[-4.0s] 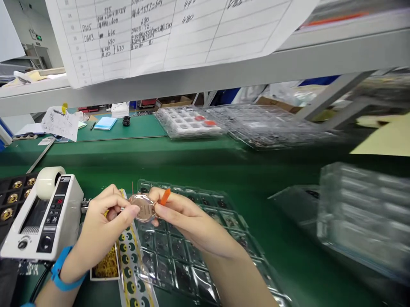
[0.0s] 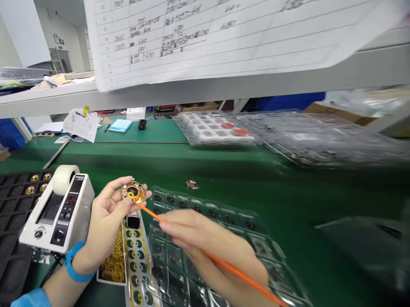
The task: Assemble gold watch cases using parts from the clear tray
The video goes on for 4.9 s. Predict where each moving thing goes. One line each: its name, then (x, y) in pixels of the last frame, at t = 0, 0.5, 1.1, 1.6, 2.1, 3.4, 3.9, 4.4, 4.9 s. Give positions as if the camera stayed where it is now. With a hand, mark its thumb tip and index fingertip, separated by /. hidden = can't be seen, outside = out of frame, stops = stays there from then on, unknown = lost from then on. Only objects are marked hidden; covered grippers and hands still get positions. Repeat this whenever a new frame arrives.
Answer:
orange plastic stick: (211, 256) (190, 232) (163, 236) (253, 224) (174, 226) (134, 216) (130, 246) (295, 254) outside
gold watch case: (134, 193) (136, 192) (141, 197) (137, 200) (142, 203) (107, 189) (104, 188) (115, 188) (159, 220)
left hand: (134, 192)/(132, 178) (140, 192)/(137, 179) (145, 198)/(144, 185) (147, 200)/(143, 195) (149, 204)/(152, 197) (117, 199)/(107, 174) (112, 197)/(107, 173) (123, 197)/(119, 173) (163, 223)/(169, 207)
right hand: (171, 232)/(153, 230) (174, 229)/(163, 216) (159, 229)/(145, 223) (226, 208)/(195, 205) (157, 208)/(150, 208) (124, 225)/(127, 230) (131, 247)/(124, 248) (285, 256)/(288, 264) (278, 304)/outside

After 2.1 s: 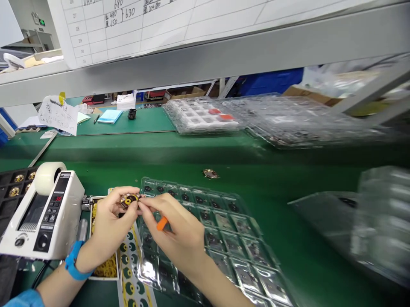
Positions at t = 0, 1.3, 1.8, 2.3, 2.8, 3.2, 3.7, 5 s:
orange plastic stick: (162, 223) (124, 212) (122, 241) (273, 232) (279, 290) (209, 240) (204, 206) (162, 218)
gold watch case: (129, 201) (86, 192) (84, 191) (97, 190) (147, 220) (128, 217) (136, 206) (134, 205)
small dark insert: hidden hidden hidden hidden (241, 271) (156, 220) (154, 205) (135, 207)
left hand: (137, 201)/(140, 193) (100, 202)/(87, 175) (94, 200)/(87, 173) (106, 199)/(101, 172) (151, 222)/(157, 203) (147, 226)/(149, 211) (140, 216)/(146, 183) (144, 205)/(142, 196)
right hand: (144, 205)/(137, 206) (114, 221)/(118, 226) (123, 243)/(116, 244) (265, 235)/(267, 241) (259, 280)/(249, 285) (166, 221)/(162, 236) (159, 202)/(160, 212) (146, 202)/(147, 216)

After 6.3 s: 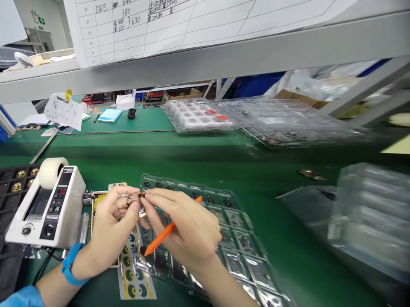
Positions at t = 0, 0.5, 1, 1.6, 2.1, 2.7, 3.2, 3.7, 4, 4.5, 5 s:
orange plastic stick: (172, 227) (171, 232) (167, 229) (174, 228) (172, 211) (181, 207) (176, 206) (171, 204) (166, 195) (172, 196) (171, 198)
gold watch case: (135, 199) (138, 202) (138, 202) (130, 201) (135, 197) (163, 172) (163, 174) (162, 177) (145, 192) (148, 204) (150, 203)
clear tape piece: hidden hidden hidden hidden hidden hidden (41, 259) (44, 242) (138, 221) (144, 212) (143, 209)
left hand: (144, 201)/(140, 197) (142, 206)/(147, 195) (138, 205)/(146, 193) (140, 204)/(133, 205) (141, 200)/(138, 202) (132, 221)/(136, 201) (26, 257)/(43, 264) (41, 253)/(47, 268) (125, 214)/(121, 232) (136, 204)/(132, 220) (134, 203)/(132, 218)
right hand: (147, 198)/(144, 200) (147, 200)/(142, 204) (145, 199)/(141, 201) (144, 203)/(145, 215) (143, 192)/(161, 216) (150, 190)/(150, 194) unknown

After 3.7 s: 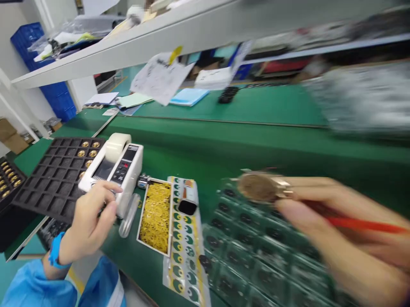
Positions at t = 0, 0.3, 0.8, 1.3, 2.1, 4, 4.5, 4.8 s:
orange plastic stick: (362, 225) (356, 208) (375, 214) (371, 216) (357, 209) (267, 198) hidden outside
gold watch case: (259, 187) (224, 197) (224, 210) (227, 210) (226, 202) (274, 177) stops
gold watch case: hidden hidden hidden hidden hidden (77, 158) (216, 168) (237, 168)
clear tape piece: (117, 196) (262, 221) (270, 215) (267, 211) (260, 199) hidden hidden hidden
left hand: (114, 203)/(119, 217) (235, 205)/(222, 222) (255, 199)/(239, 216) (247, 197)/(235, 214) (217, 182)/(205, 185) (77, 155)/(78, 158) (215, 167)/(219, 151) (225, 170)/(245, 153)
right hand: (276, 206)/(257, 207) (306, 199)/(276, 214) (327, 205)/(297, 225) (320, 205)/(296, 226) (316, 199)/(278, 215) (243, 181)/(237, 201) (396, 241)/(327, 230) (355, 209)/(303, 202)

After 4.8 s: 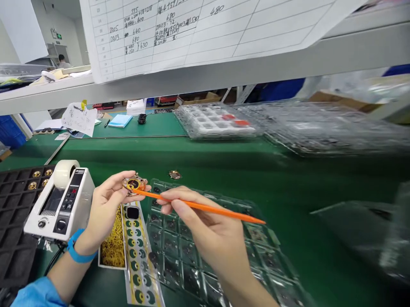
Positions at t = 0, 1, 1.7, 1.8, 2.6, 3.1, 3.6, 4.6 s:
orange plastic stick: (199, 206) (191, 227) (249, 224) (226, 223) (177, 212) (139, 210) (156, 227) (192, 262)
gold watch case: (134, 184) (142, 191) (134, 200) (133, 201) (148, 204) (109, 177) (105, 182) (124, 185)
left hand: (129, 186)/(135, 173) (140, 194)/(141, 176) (146, 201)/(143, 194) (145, 201)/(142, 197) (149, 214)/(159, 190) (118, 189)/(112, 164) (115, 195)/(108, 167) (133, 198)/(127, 170)
right hand: (171, 199)/(158, 200) (163, 209)/(150, 203) (209, 203)/(182, 208) (188, 205)/(172, 216) (156, 202)/(156, 212) (128, 211)/(138, 223) (120, 230)/(118, 230) (190, 255)/(184, 257)

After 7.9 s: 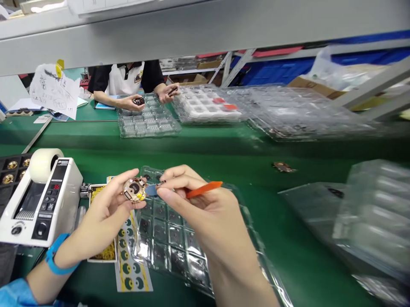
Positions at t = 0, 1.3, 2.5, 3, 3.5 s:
orange plastic stick: (204, 189) (161, 194) hidden (168, 237) (165, 233)
gold watch case: (135, 189) (135, 188) (133, 200) stops
small dark insert: (151, 190) (133, 191) hidden hidden hidden
left hand: (134, 200)/(145, 171) (138, 194)/(142, 182) (140, 205)/(128, 195) (134, 205)/(144, 192) (133, 205)/(146, 191)
right hand: (157, 188)/(159, 196) (143, 189)/(141, 199) unknown

